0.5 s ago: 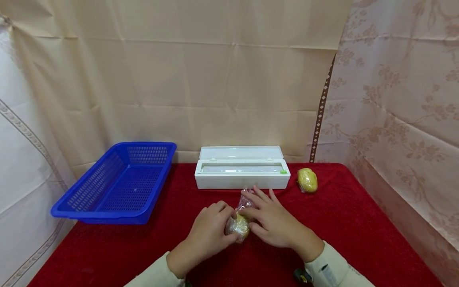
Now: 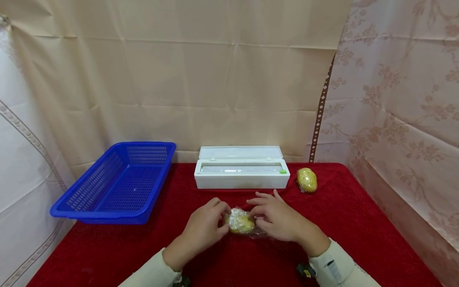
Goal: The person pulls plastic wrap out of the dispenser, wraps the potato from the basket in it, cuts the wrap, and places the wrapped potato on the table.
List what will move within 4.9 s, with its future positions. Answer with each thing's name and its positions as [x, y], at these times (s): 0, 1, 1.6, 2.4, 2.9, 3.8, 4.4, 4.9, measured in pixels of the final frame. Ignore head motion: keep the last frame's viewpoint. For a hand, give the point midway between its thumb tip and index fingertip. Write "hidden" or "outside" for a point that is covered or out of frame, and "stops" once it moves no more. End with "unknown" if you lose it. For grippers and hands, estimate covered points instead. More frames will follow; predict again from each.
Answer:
left hand: [229, 220] [237, 226] [240, 223] [237, 219] [237, 213] stops
right hand: [253, 219] [251, 227] [252, 226] [248, 214] [243, 211] [243, 205] [242, 209] [242, 212]

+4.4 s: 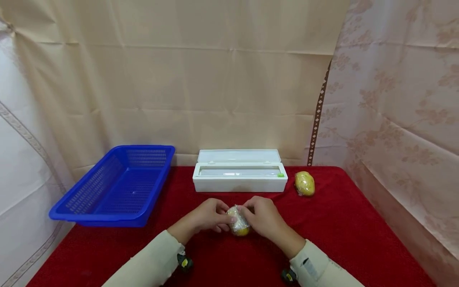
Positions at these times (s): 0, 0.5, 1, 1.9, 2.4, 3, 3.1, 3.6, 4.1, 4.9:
yellow potato in plastic wrap: [239, 222] [239, 222] [238, 219] [239, 220] [240, 223] [248, 220] [253, 219] [282, 215] [321, 199] [327, 183]
left hand: [234, 216] [233, 214] [229, 211] [235, 211] [234, 217] [242, 213] [246, 211] [268, 208] [291, 204] [308, 197]
right hand: [240, 211] [240, 214] [242, 213] [243, 216] [244, 217] [254, 213] [259, 212] [289, 209] [327, 194] [331, 179]

